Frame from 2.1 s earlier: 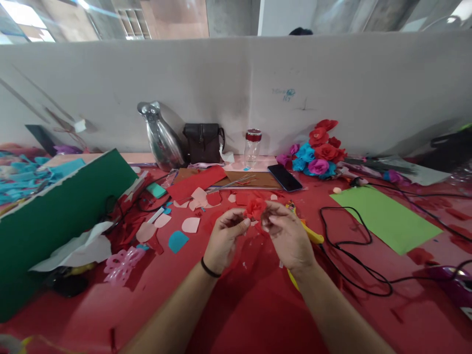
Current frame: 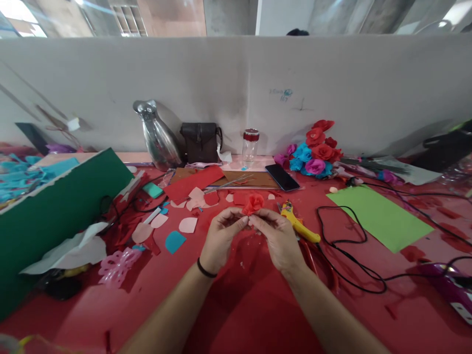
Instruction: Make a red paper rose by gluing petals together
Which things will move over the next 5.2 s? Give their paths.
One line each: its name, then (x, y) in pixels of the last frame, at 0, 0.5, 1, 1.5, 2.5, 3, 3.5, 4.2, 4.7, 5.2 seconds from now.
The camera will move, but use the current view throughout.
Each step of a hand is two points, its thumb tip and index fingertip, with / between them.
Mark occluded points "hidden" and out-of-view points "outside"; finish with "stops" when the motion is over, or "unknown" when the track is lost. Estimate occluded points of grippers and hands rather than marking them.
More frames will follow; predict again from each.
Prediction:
red paper rose: (254, 205) (250, 205) (250, 206) (253, 205) (254, 204) (257, 209) (256, 211) (257, 214) (261, 220) (257, 214)
left hand: (250, 220)/(246, 216) (243, 217)/(240, 215) (245, 217)/(242, 212) (247, 216)/(245, 212) (250, 219)/(249, 219) (253, 221)/(251, 224) (252, 220)/(250, 225) (253, 221)/(251, 224) (255, 225)/(254, 227) (253, 221)/(251, 222)
right hand: (250, 218)/(252, 214) (247, 221)/(250, 217) (246, 221)/(248, 217) (249, 220)/(251, 216) (255, 217)/(255, 215) (265, 211)/(266, 215) (267, 212)/(267, 217) (266, 212)/(263, 210) (262, 210)/(262, 219) (267, 212)/(266, 204)

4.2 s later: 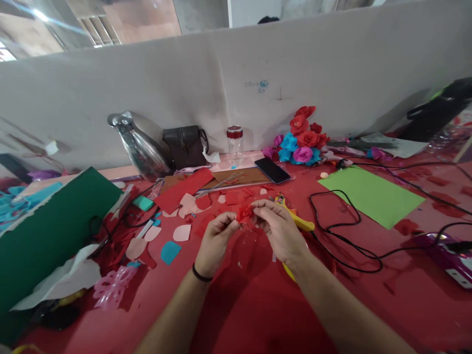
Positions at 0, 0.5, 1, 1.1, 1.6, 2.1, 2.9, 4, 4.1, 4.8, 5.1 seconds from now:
red paper rose: (245, 213) (249, 218) (245, 214) (243, 214) (241, 213) (245, 215) (236, 204) (242, 207) (241, 206) (245, 208) (240, 210)
right hand: (253, 211)/(250, 209) (248, 208)/(249, 217) (253, 210)/(252, 202) (250, 213)/(252, 202) (252, 209)/(251, 203) (259, 203)/(260, 198) (237, 223)/(235, 219) (239, 218)/(248, 215) (238, 219)/(250, 215) (245, 221)/(238, 219) (250, 229)/(240, 223)

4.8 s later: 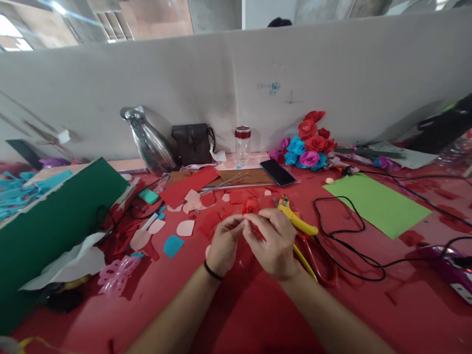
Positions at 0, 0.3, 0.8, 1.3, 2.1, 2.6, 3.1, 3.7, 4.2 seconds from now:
red paper rose: (251, 206) (246, 209) (251, 209) (252, 212) (259, 226) (226, 204) (211, 196) (174, 192) (180, 184)
left hand: (251, 224)/(248, 222) (249, 224)/(245, 222) (254, 228)/(248, 226) (252, 225)/(252, 224) (257, 234)/(257, 233) (231, 210)/(228, 207) (212, 203)/(208, 207) (184, 202)/(180, 202) (188, 201)/(182, 205)
right hand: (251, 220)/(245, 217) (256, 228)/(247, 221) (248, 221)/(246, 220) (271, 207)/(262, 205) (264, 213)/(262, 217) (283, 213)/(284, 216) (291, 208)/(289, 211) (288, 204)/(286, 205) (292, 195)/(292, 188)

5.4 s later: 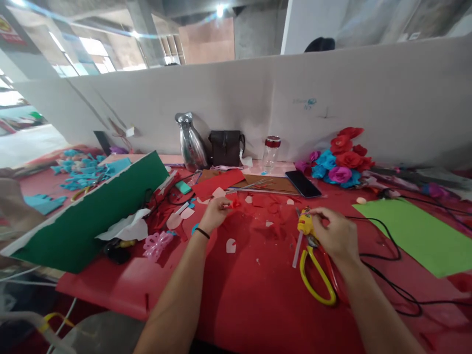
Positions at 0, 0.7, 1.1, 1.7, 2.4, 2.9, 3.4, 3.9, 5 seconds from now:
red paper rose: (235, 204) (234, 199) (238, 198) (255, 202) (253, 212) (251, 212) (258, 216) stops
yellow hot glue gun: (305, 225) (305, 225) (305, 225) (305, 225) (311, 226) (323, 214) (290, 236) (287, 237) (290, 230)
red paper petal: hidden hidden hidden (278, 216) (258, 234) stops
left hand: (236, 211)/(235, 210) (233, 212)/(233, 209) (264, 211)/(255, 208) (273, 217)/(265, 221) (257, 233)/(255, 230) (254, 235)/(250, 228) (255, 237)/(252, 223) (255, 241)/(254, 226) (253, 240)/(255, 228)
right hand: (315, 215)/(308, 214) (309, 217)/(299, 215) (278, 224)/(279, 212) (281, 222)/(283, 224) (314, 237)/(317, 229) (317, 225)/(318, 223) (283, 245)/(284, 250) (278, 246)/(276, 246) (280, 238)/(282, 241)

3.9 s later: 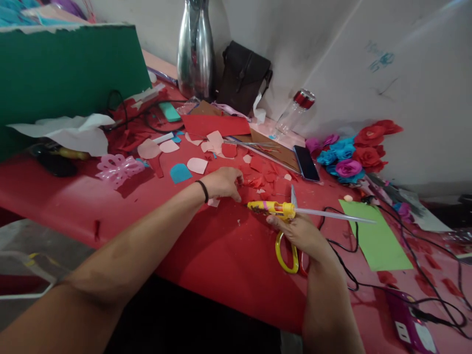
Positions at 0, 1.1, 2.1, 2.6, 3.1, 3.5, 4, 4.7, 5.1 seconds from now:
red paper rose: (253, 179) (254, 180) (254, 180) (254, 180) (253, 181) (252, 175) (260, 173) (272, 166) (275, 159)
yellow hot glue gun: (277, 209) (283, 204) (284, 205) (280, 210) (281, 204) (306, 201) (305, 207) (333, 219) (333, 219)
red paper petal: (247, 198) (247, 196) (247, 196) (247, 198) (247, 198) (251, 194) (270, 192) (281, 191) (301, 184)
left hand: (240, 202)/(243, 187) (238, 201)/(243, 190) (238, 201)/(243, 188) (237, 200)/(242, 187) (237, 200)/(242, 188) (244, 195)/(240, 188) (260, 192)/(260, 187) (269, 180)/(264, 176) (275, 180)/(263, 182)
right hand: (266, 215)/(260, 214) (270, 208)/(267, 210) (271, 208)/(268, 208) (268, 213)/(264, 213) (269, 207)/(267, 208) (294, 205)/(302, 205) (286, 199)/(282, 191) (283, 186)/(275, 197) (312, 180)/(302, 192)

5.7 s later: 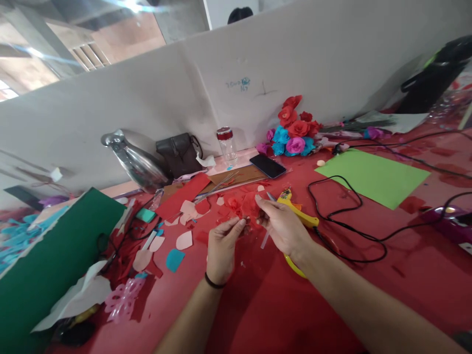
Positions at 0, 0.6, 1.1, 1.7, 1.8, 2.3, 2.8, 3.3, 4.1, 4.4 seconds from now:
right hand: (255, 195)/(258, 209) (251, 199)/(253, 216) (249, 202)/(253, 220) (254, 217)/(248, 215) (251, 219)/(246, 215) (243, 221)/(242, 220) (237, 223)/(239, 220) stops

